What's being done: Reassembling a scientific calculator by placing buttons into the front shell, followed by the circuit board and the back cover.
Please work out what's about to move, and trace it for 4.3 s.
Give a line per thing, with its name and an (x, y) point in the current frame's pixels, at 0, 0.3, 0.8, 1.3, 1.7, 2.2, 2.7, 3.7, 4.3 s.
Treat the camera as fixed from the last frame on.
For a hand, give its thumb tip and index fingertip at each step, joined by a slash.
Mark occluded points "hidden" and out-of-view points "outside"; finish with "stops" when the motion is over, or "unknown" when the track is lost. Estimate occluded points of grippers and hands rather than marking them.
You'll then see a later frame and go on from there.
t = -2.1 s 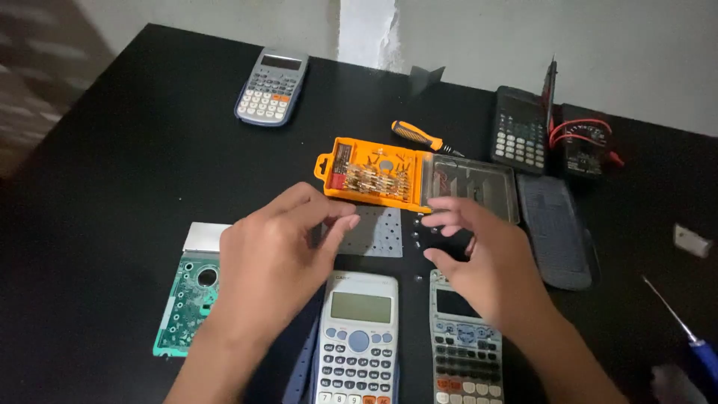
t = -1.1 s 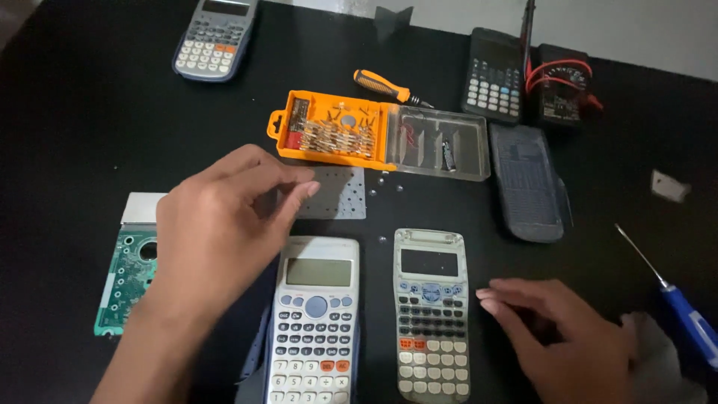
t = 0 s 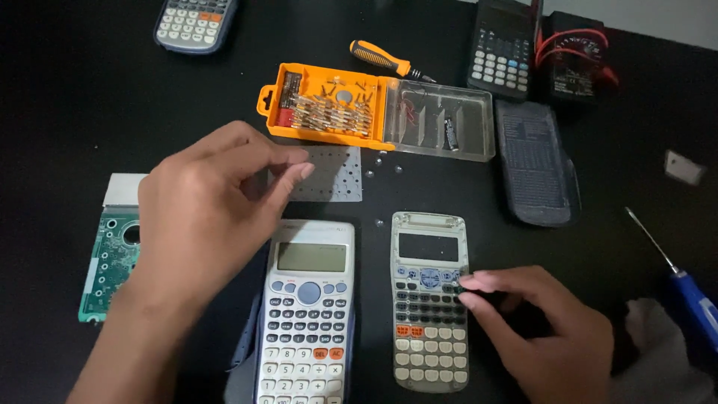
right hand: (470, 302)/(475, 270) (469, 304)/(471, 270) (477, 299)/(476, 267) (471, 294)/(476, 262) (470, 291)/(474, 267) (468, 294)/(467, 269) (475, 289)/(472, 266) (439, 400)/(441, 251) (434, 402)/(442, 250)

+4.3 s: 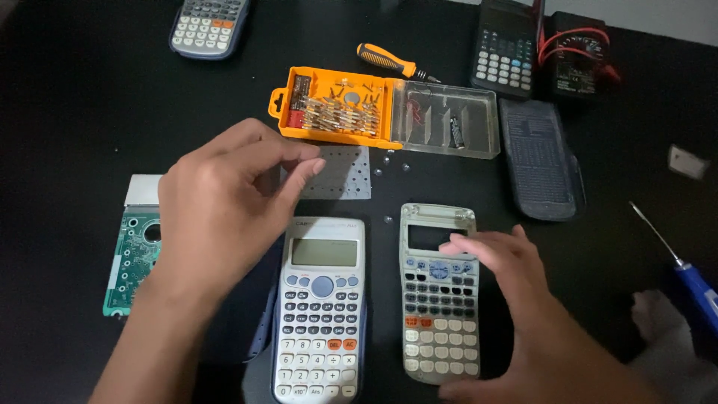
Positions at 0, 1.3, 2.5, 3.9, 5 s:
small black calculator button: (388, 219) (388, 219) (388, 219) (503, 266) (429, 273)
right hand: (442, 396)/(447, 247) (443, 387)/(447, 248) (394, 231)/(383, 188) (516, 285)/(532, 236) (432, 282)/(436, 255)

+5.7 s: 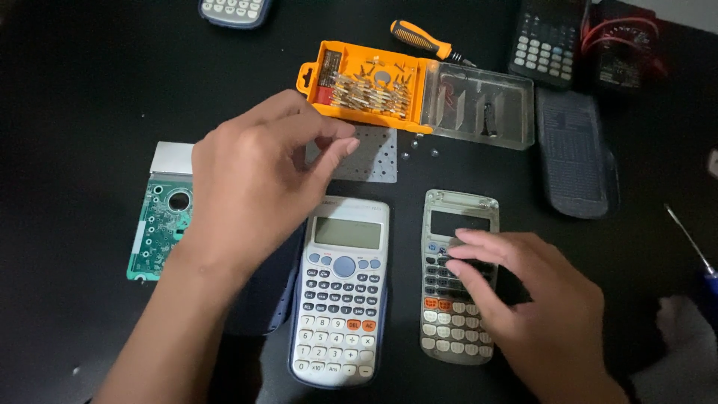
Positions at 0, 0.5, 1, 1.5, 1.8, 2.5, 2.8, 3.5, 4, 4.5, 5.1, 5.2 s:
small black calculator button: (434, 153) (434, 153) (434, 153) (434, 153) (433, 149) (529, 264) (522, 277) (468, 275) (462, 274) hidden hidden hidden
right hand: (452, 270)/(458, 234) (452, 260)/(457, 228) (455, 256)/(452, 218) (439, 168)/(447, 131) (432, 154)/(440, 128) (539, 273)/(555, 232) (529, 287)/(555, 252) (478, 287)/(480, 256) (472, 287)/(467, 257) (468, 283)/(477, 258) (422, 178)/(429, 140) (411, 168)/(418, 135)

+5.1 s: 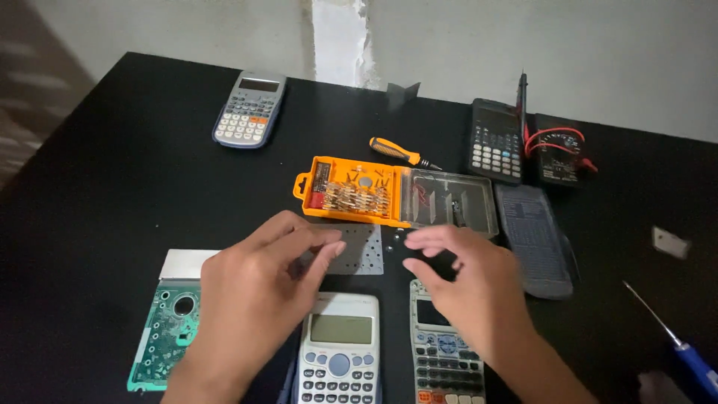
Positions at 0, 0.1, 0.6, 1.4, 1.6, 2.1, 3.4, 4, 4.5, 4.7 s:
small black calculator button: (389, 248) (389, 248) (431, 243) hidden hidden hidden (509, 348) stops
small black calculator button: (397, 237) (397, 237) (397, 237) (395, 235) (398, 239) (462, 261) (505, 319) stops
small black calculator button: (401, 231) (401, 231) (401, 231) (397, 229) (401, 235) (465, 257) (489, 304) stops
left hand: (337, 249)/(340, 241) (337, 252)/(340, 237) (340, 252)/(339, 239) (342, 246)/(339, 235) (344, 245)/(341, 235) (341, 250)/(341, 235) (331, 254)/(326, 239) (325, 252)/(326, 243) (329, 259)/(327, 249) (330, 260)/(328, 249)
right hand: (407, 268)/(409, 236) (395, 260)/(399, 232) (433, 258)/(440, 230) (410, 255)/(395, 234) (416, 261)/(401, 240) (481, 280)/(463, 264) (509, 370)/(508, 327) (521, 354)/(522, 321) (517, 357)/(517, 322) (516, 359)/(511, 326)

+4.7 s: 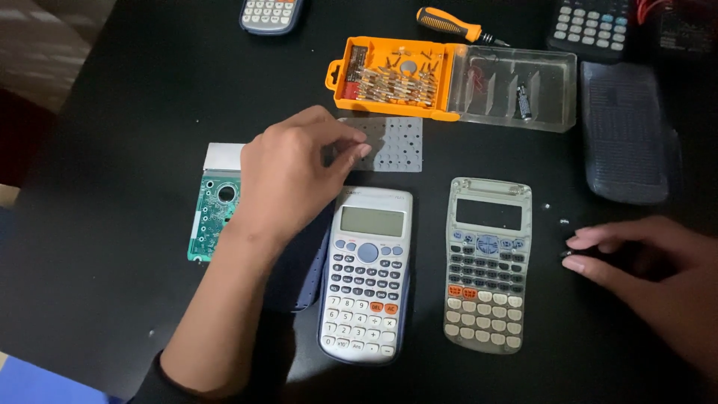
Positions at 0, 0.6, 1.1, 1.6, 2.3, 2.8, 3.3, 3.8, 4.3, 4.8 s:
right hand: (573, 268)/(573, 234) (573, 262)/(583, 243) (573, 263)/(584, 239) (570, 261)/(580, 240) (576, 276)/(583, 226) (567, 239)/(572, 200) (569, 232)/(573, 211) (570, 237)/(565, 219) (572, 237)/(569, 227) (576, 235)/(567, 220)

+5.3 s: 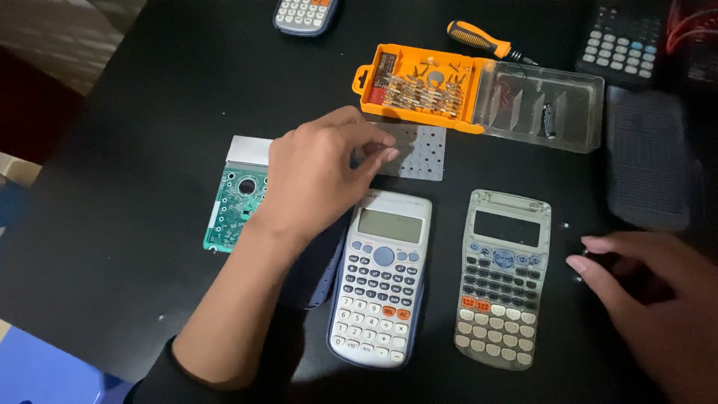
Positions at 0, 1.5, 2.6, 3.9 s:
small black calculator button: (585, 251) (553, 267) (476, 255) (483, 250)
right hand: (574, 266)/(587, 238) (556, 282)/(566, 259) (477, 266)/(484, 244) (486, 263)/(489, 234)

